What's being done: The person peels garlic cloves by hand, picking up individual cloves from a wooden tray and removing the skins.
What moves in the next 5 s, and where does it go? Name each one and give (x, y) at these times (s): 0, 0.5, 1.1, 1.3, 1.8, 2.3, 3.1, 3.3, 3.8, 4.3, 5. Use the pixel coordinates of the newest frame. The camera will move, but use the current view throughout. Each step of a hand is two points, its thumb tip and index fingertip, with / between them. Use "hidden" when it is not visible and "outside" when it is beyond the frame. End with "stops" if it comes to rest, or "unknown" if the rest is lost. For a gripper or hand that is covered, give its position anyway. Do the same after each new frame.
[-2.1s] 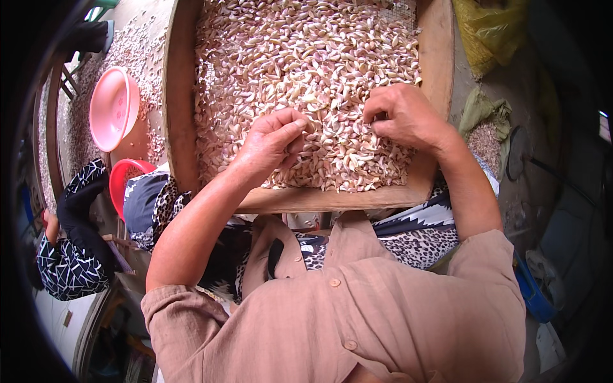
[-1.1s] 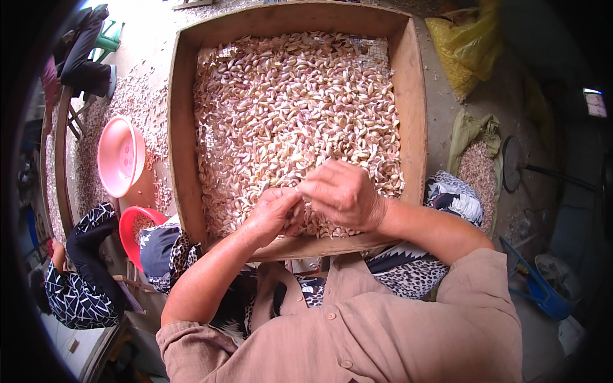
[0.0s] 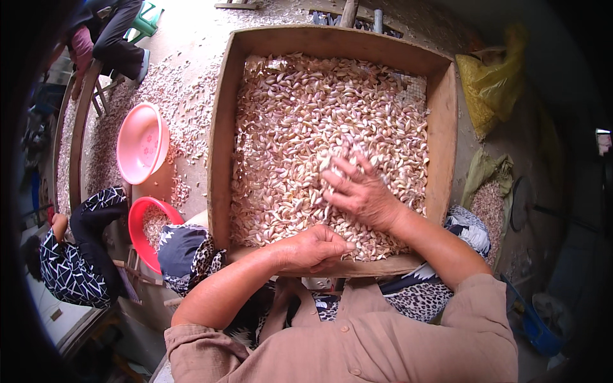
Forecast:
handful of garlic cloves: hidden hidden hidden hidden hidden hidden (325, 235) (322, 231) (237, 178) (194, 182) (210, 176)
left hand: (353, 246)/(328, 264) (350, 237)/(325, 256) (347, 237)/(326, 254) (347, 236)/(323, 252) (343, 238)/(322, 253) (346, 243)/(321, 256) (334, 206)/(341, 231) (335, 205)/(331, 234) (233, 132)/(232, 163) (177, 135)/(183, 168) (199, 131)/(203, 164)
right hand: (338, 200)/(333, 195) (418, 121)/(416, 112) (424, 120)/(421, 114) (423, 129)/(419, 125) (391, 177)/(387, 171) (394, 190)/(385, 188) (351, 225)/(342, 218) (385, 154)/(381, 149) (385, 151)/(386, 143) (304, 250)/(288, 246) (326, 159)/(326, 139)

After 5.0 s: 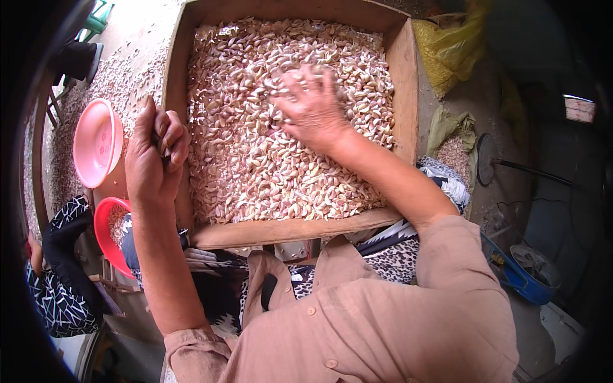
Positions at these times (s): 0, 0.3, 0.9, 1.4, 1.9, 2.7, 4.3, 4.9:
handful of garlic cloves: (161, 146) (157, 146) (169, 140) (209, 143) (259, 165) (274, 189) (143, 141) (185, 137)
left hand: (148, 99)/(153, 134) (140, 96)/(146, 132) (154, 94)/(160, 127) (200, 95)/(205, 128) (263, 127)/(263, 155) (281, 153)/(278, 178) (124, 100)/(129, 135) (167, 94)/(170, 125)
right hand: (283, 120)/(282, 99) (356, 140)/(355, 124) (336, 113)/(332, 111) (310, 122)/(306, 116) (309, 131)/(314, 124) (307, 175)/(300, 169) (341, 122)/(341, 116) (301, 182)/(305, 181)

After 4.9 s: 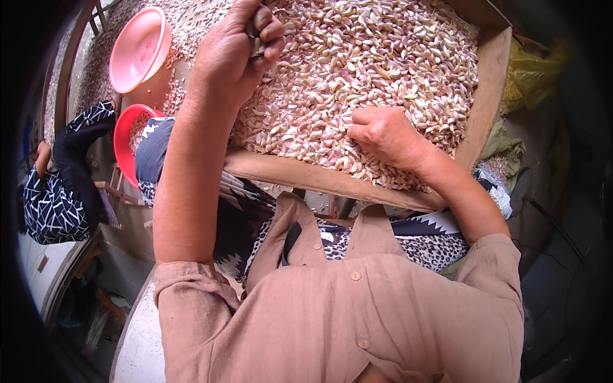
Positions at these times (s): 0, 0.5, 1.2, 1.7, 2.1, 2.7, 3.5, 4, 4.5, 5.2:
handful of garlic cloves: (256, 44) (275, 50) (348, 134) hidden hidden hidden hidden (138, 165) hidden hidden
left hand: outside/(242, 26) (273, 1)/(269, 32) (362, 103)/(365, 128) (387, 139)/(359, 160) (397, 154)/(364, 177) (384, 129)/(370, 156) (368, 92)/(352, 129) (116, 156)/(129, 161) (114, 164)/(128, 155) (314, 36)/(316, 32)
right hand: (361, 136)/(365, 136) (356, 141)/(360, 137) (367, 128)/(371, 121) (380, 84)/(376, 77) (346, 64)/(352, 63) (389, 92)/(387, 88) (391, 102)/(387, 88) (385, 98)/(382, 77) (390, 98)/(386, 78) (392, 117)/(391, 95)

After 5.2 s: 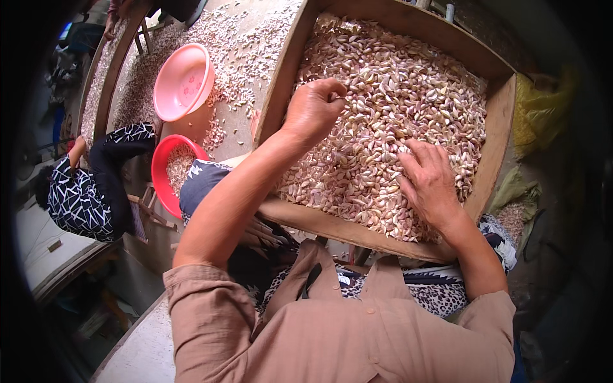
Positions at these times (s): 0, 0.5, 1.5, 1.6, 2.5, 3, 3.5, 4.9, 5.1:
left hand: (342, 101)/(345, 97) (347, 113)/(353, 101) (364, 161)/(366, 161) (371, 170)/(371, 169) (373, 204)/(385, 194) (372, 213)/(380, 204) (365, 235)/(381, 223) (384, 211)/(385, 210) (386, 210)/(387, 209)
right hand: (406, 177)/(406, 158) (412, 180)/(413, 167) (419, 133)/(424, 110) (422, 109)/(433, 88) (352, 35)/(369, 25) (308, 114)/(311, 105) (402, 181)/(408, 172) (428, 147)/(432, 142) (401, 116)/(401, 112)

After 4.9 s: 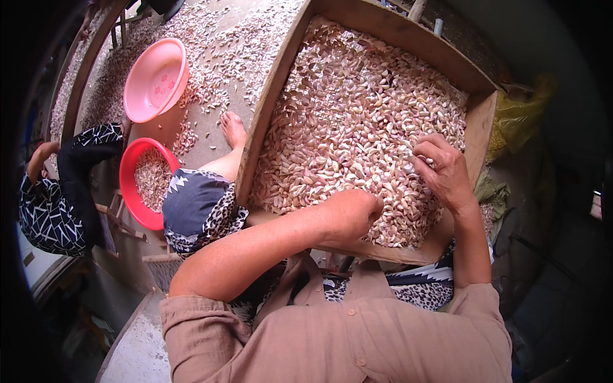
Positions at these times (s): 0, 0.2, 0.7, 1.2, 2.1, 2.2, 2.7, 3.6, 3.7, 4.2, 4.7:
left hand: (371, 220)/(371, 218) (373, 219)/(373, 218) (375, 209)/(378, 207) (381, 188)/(386, 193) (375, 193)/(374, 212) (379, 196)/(376, 215) (375, 180)/(376, 196) (372, 161)/(375, 172) (374, 161)/(376, 172) (375, 166)/(376, 181) (375, 167)/(373, 183)
right hand: (414, 159)/(419, 154) (390, 129)/(390, 124) (360, 93)/(356, 87) (365, 98)/(365, 92) (429, 155)/(425, 150) (411, 153)/(405, 146) (383, 150)/(385, 153) (384, 168)/(379, 159) (384, 167)/(378, 157) (383, 169)/(377, 160) (384, 172)/(377, 163)

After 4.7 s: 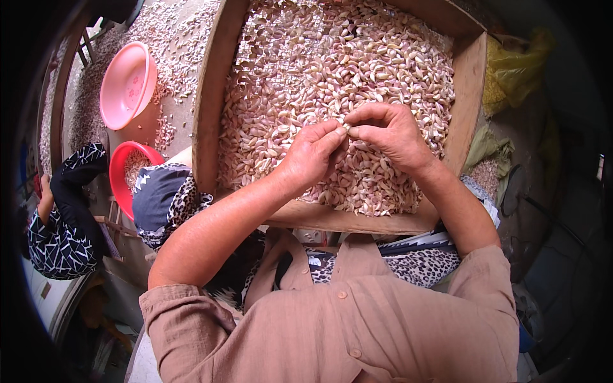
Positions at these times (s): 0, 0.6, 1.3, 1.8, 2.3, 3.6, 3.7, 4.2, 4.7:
left hand: (344, 127)/(345, 146) (340, 125)/(342, 144) (341, 139)/(345, 150) (340, 142)/(346, 151) (341, 137)/(340, 161) (358, 167)/(338, 188) (359, 167)/(338, 188) (355, 157)/(342, 178) (349, 139)/(335, 163)
right hand: (355, 132)/(346, 122) (361, 135)/(352, 127) (346, 162)/(354, 157) (340, 173)/(349, 158) (365, 153)/(364, 144) (423, 95)/(418, 86) (422, 95)/(417, 86) (419, 92)/(414, 86) (422, 91)/(420, 86)

